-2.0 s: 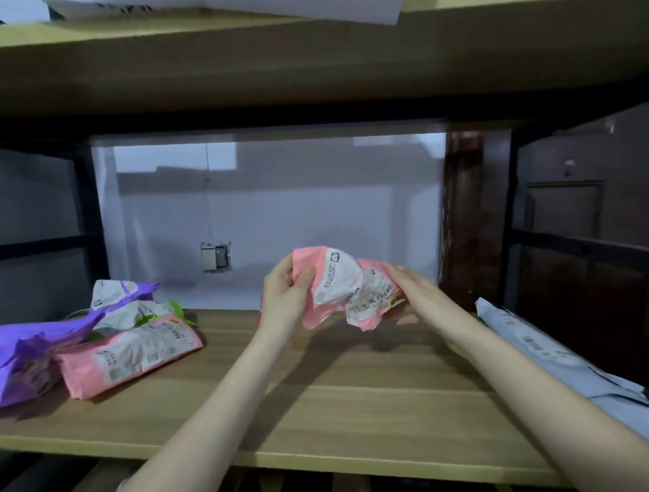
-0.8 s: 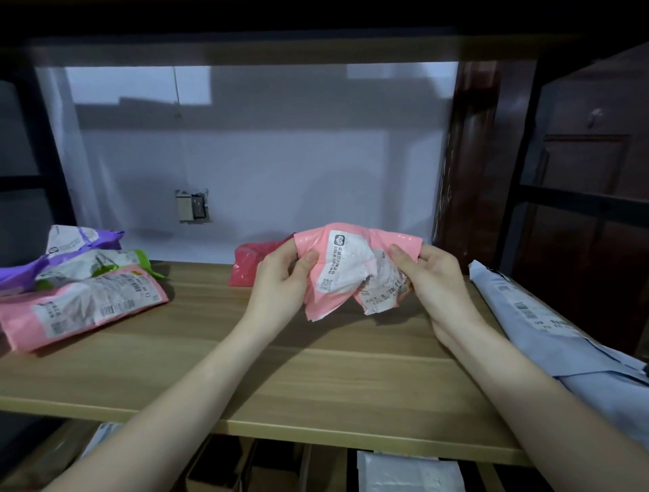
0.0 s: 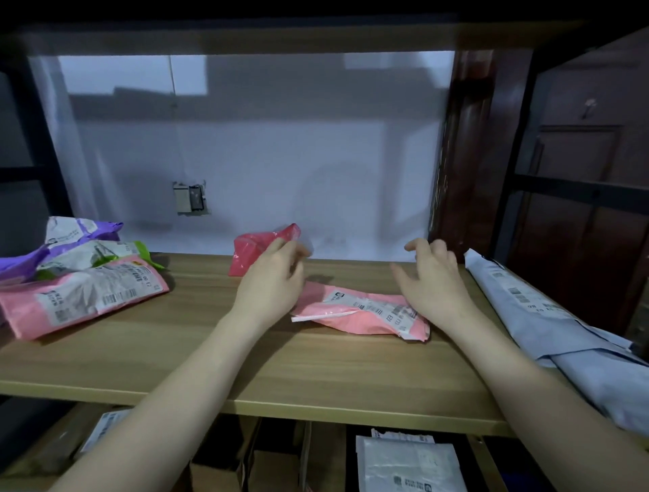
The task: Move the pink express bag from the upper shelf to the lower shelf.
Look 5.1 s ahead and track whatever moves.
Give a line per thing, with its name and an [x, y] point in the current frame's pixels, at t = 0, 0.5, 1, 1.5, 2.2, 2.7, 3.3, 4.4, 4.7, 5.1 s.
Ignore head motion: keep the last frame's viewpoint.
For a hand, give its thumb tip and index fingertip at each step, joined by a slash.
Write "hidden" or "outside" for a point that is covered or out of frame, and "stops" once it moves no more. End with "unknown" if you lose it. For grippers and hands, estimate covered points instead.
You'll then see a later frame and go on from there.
pink express bag: [360, 310] [350, 325] [351, 329] [350, 328] [352, 329] [356, 329] [390, 400] outside outside outside
left hand: [296, 258]/[308, 251] [345, 307]/[346, 285] [345, 310]/[353, 288] [343, 312]/[345, 287] [348, 315]/[346, 287] [333, 314]/[331, 271] [345, 348]/[353, 293] [395, 489]/[377, 438] outside/[400, 470] outside
right hand: [393, 262]/[405, 248] [348, 306]/[344, 285] [351, 315]/[349, 290] [350, 314]/[343, 290] [352, 309]/[348, 289] [362, 317]/[369, 282] [376, 361]/[377, 313] outside/[467, 489] outside outside

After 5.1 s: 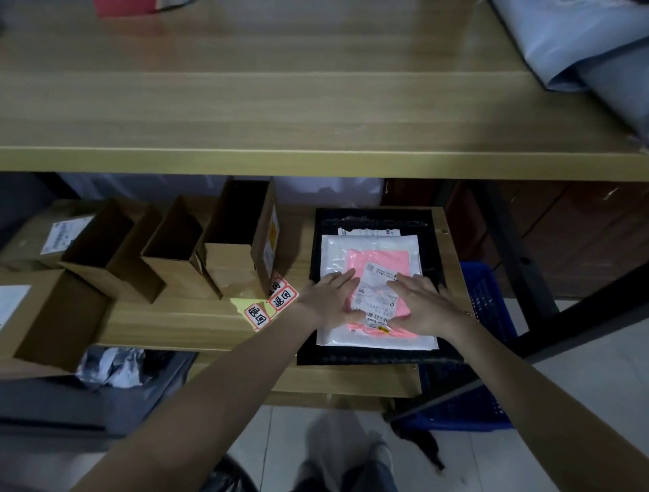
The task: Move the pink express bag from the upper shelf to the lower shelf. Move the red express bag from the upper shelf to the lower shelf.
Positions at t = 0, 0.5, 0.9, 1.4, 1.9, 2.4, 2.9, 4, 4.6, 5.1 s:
pink express bag: [376, 291] [385, 273] stops
red express bag: [137, 6] [137, 6] [137, 6] [137, 6] outside outside outside [267, 32] [272, 55] [274, 55]
left hand: [365, 315]/[358, 275] [344, 296]/[358, 239] [265, 295]/[321, 198] outside outside outside outside outside [257, 20]/outside [260, 31]/[273, 4]
right hand: [389, 321]/[387, 278] [383, 285]/[376, 240] [314, 280]/[284, 227] outside outside outside outside outside [278, 20]/outside [276, 28]/[272, 3]

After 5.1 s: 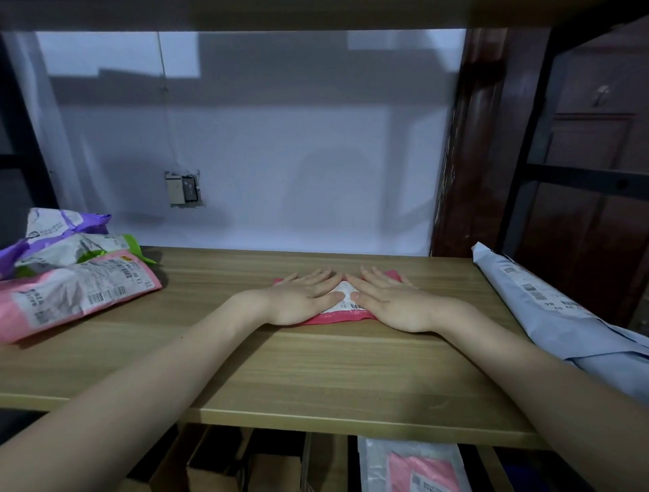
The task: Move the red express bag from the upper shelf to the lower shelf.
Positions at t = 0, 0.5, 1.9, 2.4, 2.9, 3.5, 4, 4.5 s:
red express bag: [344, 302] [343, 302] outside outside outside outside outside outside
left hand: [340, 294]/[343, 272] [337, 293]/[342, 272] [360, 418]/[355, 400] outside outside/[420, 461] outside/[405, 486] outside/[419, 469] outside
right hand: [351, 293]/[343, 272] [352, 294]/[346, 275] [375, 440]/[343, 355] outside outside/[459, 476] outside/[424, 486] outside/[419, 470] outside

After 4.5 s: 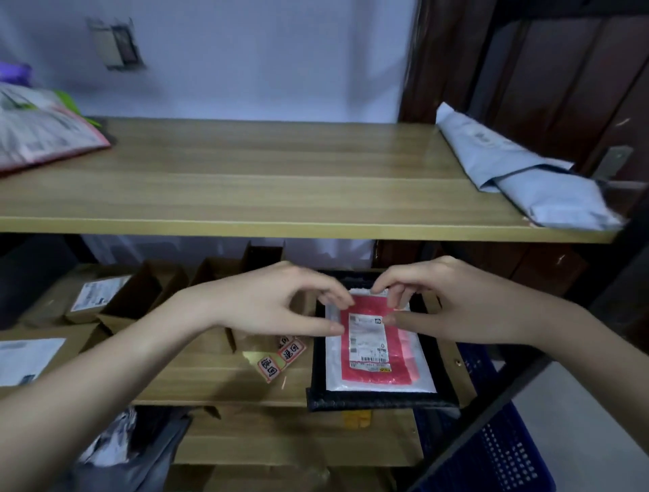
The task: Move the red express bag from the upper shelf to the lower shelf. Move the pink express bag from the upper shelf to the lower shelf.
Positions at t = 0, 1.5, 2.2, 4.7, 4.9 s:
pink express bag: [46, 138] [50, 139] [208, 78] [331, 183] [346, 208]
left hand: [344, 328]/[359, 300] outside outside [336, 170]/[332, 139] [348, 256]/[352, 175]
right hand: [379, 321]/[367, 298] [91, 112]/[81, 107] [214, 75]/[216, 66] [316, 187]/[322, 145] [357, 274]/[346, 184]

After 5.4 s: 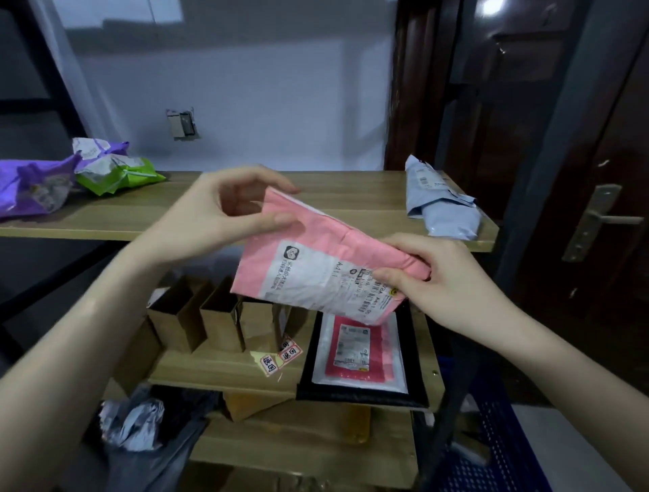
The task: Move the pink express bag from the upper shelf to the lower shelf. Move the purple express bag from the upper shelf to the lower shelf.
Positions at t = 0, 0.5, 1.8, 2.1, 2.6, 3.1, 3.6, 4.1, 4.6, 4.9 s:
pink express bag: [324, 264] [359, 353] [355, 343] [355, 338] [351, 327] stops
purple express bag: [36, 187] [36, 187] [36, 187] [36, 187] [36, 187] [36, 187] [36, 187] [41, 179] [31, 147] [126, 150]
left hand: [301, 227]/[300, 199] [332, 343]/[332, 338] [352, 362]/[350, 329] [352, 351]/[346, 310] [331, 333]/[335, 294] [247, 227]/[258, 224] [106, 161]/[112, 150] [49, 180]/[24, 155] [1, 125]/outside [78, 105]/[77, 103]
right hand: [369, 270]/[359, 256] [394, 367]/[389, 367] [359, 366]/[366, 331] [358, 352]/[362, 315] [358, 327]/[353, 303] [293, 238]/[282, 234] [194, 154]/[183, 148] [99, 149]/[84, 139] [105, 145]/[94, 124] [111, 96]/[123, 111]

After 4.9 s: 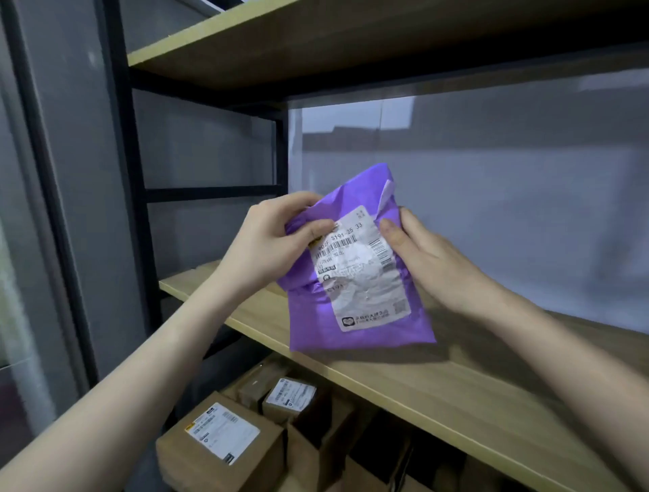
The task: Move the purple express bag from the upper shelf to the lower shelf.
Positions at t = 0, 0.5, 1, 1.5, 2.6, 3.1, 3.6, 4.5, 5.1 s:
purple express bag: [353, 269] [585, 299] outside [593, 428] [581, 422] [573, 409] [571, 408] stops
left hand: [335, 223]/[331, 218] [532, 268]/[510, 276] [559, 343]/[605, 348] [537, 331]/[573, 348] [597, 401]/[574, 356] [571, 375]/[565, 339] [573, 379]/[568, 344] [584, 397]/[564, 356] [584, 403]/[567, 363]
right hand: [376, 220]/[369, 230] outside/[630, 252] outside outside [607, 399]/[574, 355] [599, 409]/[577, 354] [598, 412]/[574, 359] [592, 421]/[569, 372] [588, 429]/[562, 378]

